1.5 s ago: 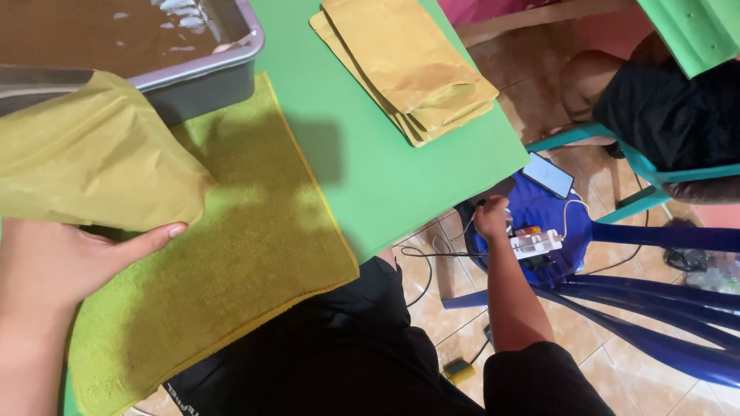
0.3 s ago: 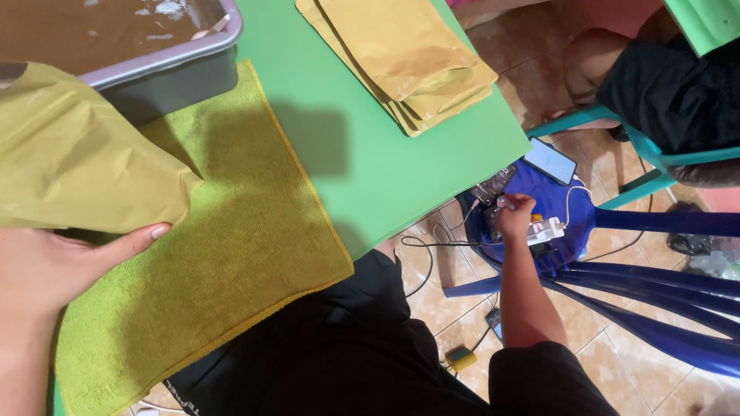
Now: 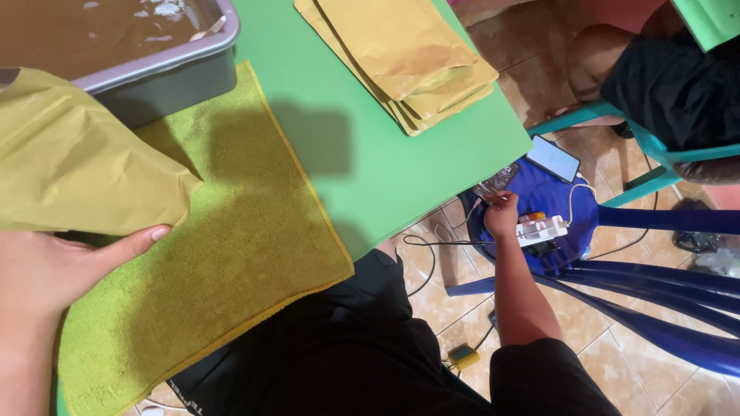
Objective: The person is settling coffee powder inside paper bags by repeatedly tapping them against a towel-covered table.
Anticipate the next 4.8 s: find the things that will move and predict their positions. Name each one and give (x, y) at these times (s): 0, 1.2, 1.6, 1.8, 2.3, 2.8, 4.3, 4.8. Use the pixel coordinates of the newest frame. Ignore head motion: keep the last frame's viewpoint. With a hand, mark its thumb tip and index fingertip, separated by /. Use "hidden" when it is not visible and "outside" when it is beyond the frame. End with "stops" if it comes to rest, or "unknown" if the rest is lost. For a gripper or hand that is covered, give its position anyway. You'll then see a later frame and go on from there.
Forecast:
open yellow-brown paper pouch: (87, 162) (50, 213) (45, 158) (29, 190) (41, 146) (42, 179) (66, 215) (73, 213)
left hand: (153, 230)/(99, 166) (154, 233)/(104, 173) (165, 235)/(109, 161) (152, 233)/(89, 180) (159, 231)/(96, 159) (144, 231)/(75, 176) (49, 207)/(96, 182) (25, 207)/(92, 180)
right hand: (498, 208)/(499, 194) (483, 193)/(501, 178) (483, 199)/(499, 179) (489, 197)/(508, 180) (493, 197)/(508, 179) (495, 199)/(509, 181) (500, 198)/(512, 181) (496, 200)/(505, 180)

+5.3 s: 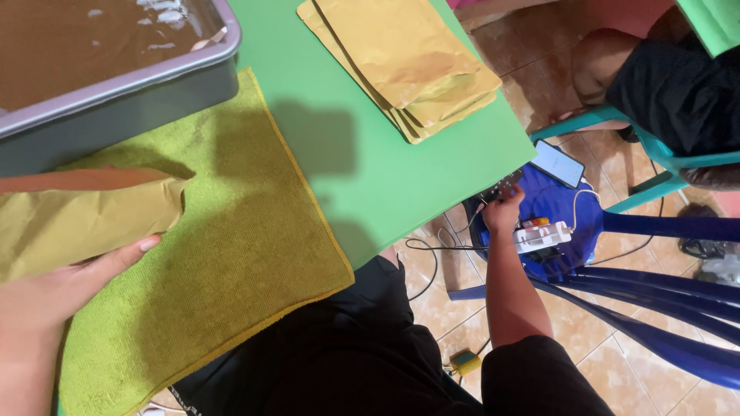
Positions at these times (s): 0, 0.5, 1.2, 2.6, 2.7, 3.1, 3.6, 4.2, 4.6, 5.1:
open yellow-brown paper pouch: (81, 217) (73, 155) (42, 199) (63, 169) (62, 168) (66, 171) (65, 171) (68, 214) (73, 214) (78, 179)
left hand: (38, 195)/(101, 179) (159, 235)/(96, 172) (140, 232)/(85, 196) (148, 233)/(92, 180) (147, 232)/(92, 182) (147, 230)/(90, 179) (148, 230)/(93, 184) (127, 245)/(97, 195) (121, 243)/(88, 194) (146, 234)/(93, 176)
right hand: (500, 204)/(513, 183) (423, 218)/(430, 196) (362, 240)/(356, 225) (480, 189)/(498, 186) (476, 187)/(493, 184) (464, 195)/(481, 182) (491, 208)/(507, 190) (510, 193)/(525, 188) (504, 206)/(512, 192) (376, 258)/(383, 234)

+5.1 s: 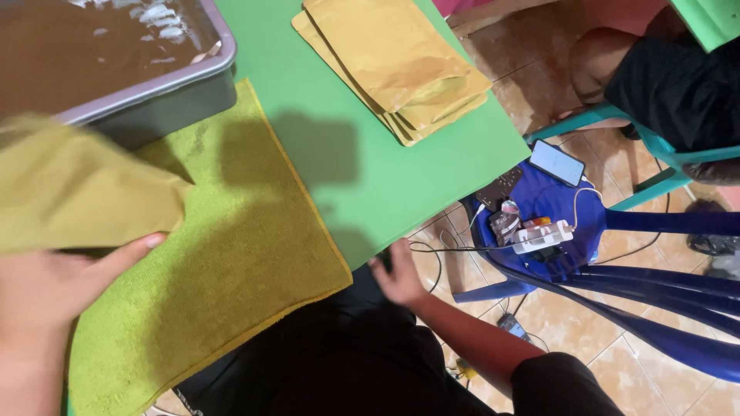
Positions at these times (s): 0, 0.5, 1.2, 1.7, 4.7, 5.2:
open yellow-brown paper pouch: (79, 191) (65, 146) (41, 200) (33, 208) hidden hidden
left hand: (145, 241)/(94, 187) (139, 235)/(80, 189) (130, 237)/(73, 198) (131, 237)/(75, 196) unknown
right hand: (373, 261)/(380, 238) (358, 273)/(371, 254) (358, 270)/(373, 262) (358, 269)/(373, 262) (478, 188)/(505, 174) (481, 178)/(492, 158)

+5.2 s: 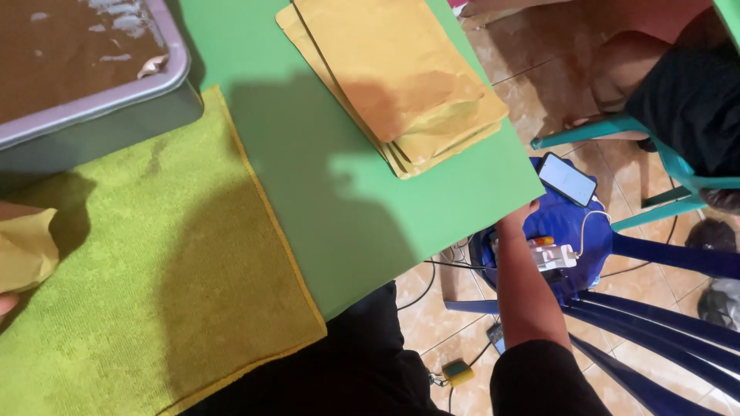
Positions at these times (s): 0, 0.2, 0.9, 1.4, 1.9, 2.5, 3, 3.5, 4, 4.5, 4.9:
open yellow-brown paper pouch: hidden hidden (42, 243) outside (37, 185) (30, 216) (102, 144) (35, 167) (37, 170) (35, 184) (37, 186)
right hand: (489, 188)/(503, 167) (467, 216)/(483, 193) (365, 302)/(365, 285) (365, 299)/(363, 286) (365, 301)/(366, 283) (144, 343)/(85, 220) (94, 250)/(55, 207) (112, 270)/(58, 227) (121, 262)/(74, 224) (125, 269)/(90, 221) (126, 271)/(90, 227)

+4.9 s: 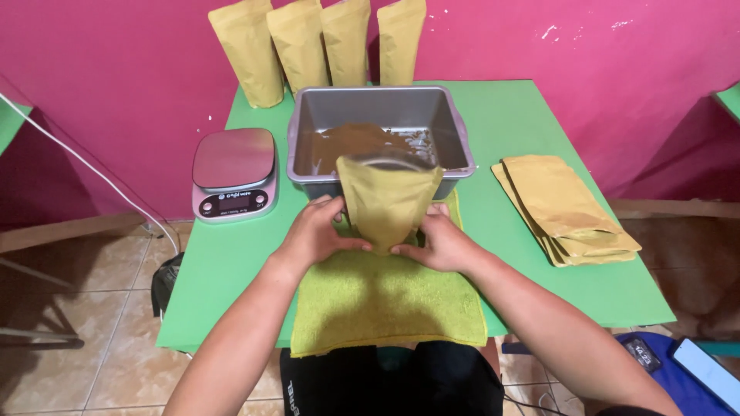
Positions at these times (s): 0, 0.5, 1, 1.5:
open yellow-brown paper pouch: (387, 201) (372, 200) (354, 192) (345, 202)
left hand: (370, 255)/(348, 215) (363, 256)/(341, 221) (348, 257)/(325, 226) (345, 259)/(310, 238)

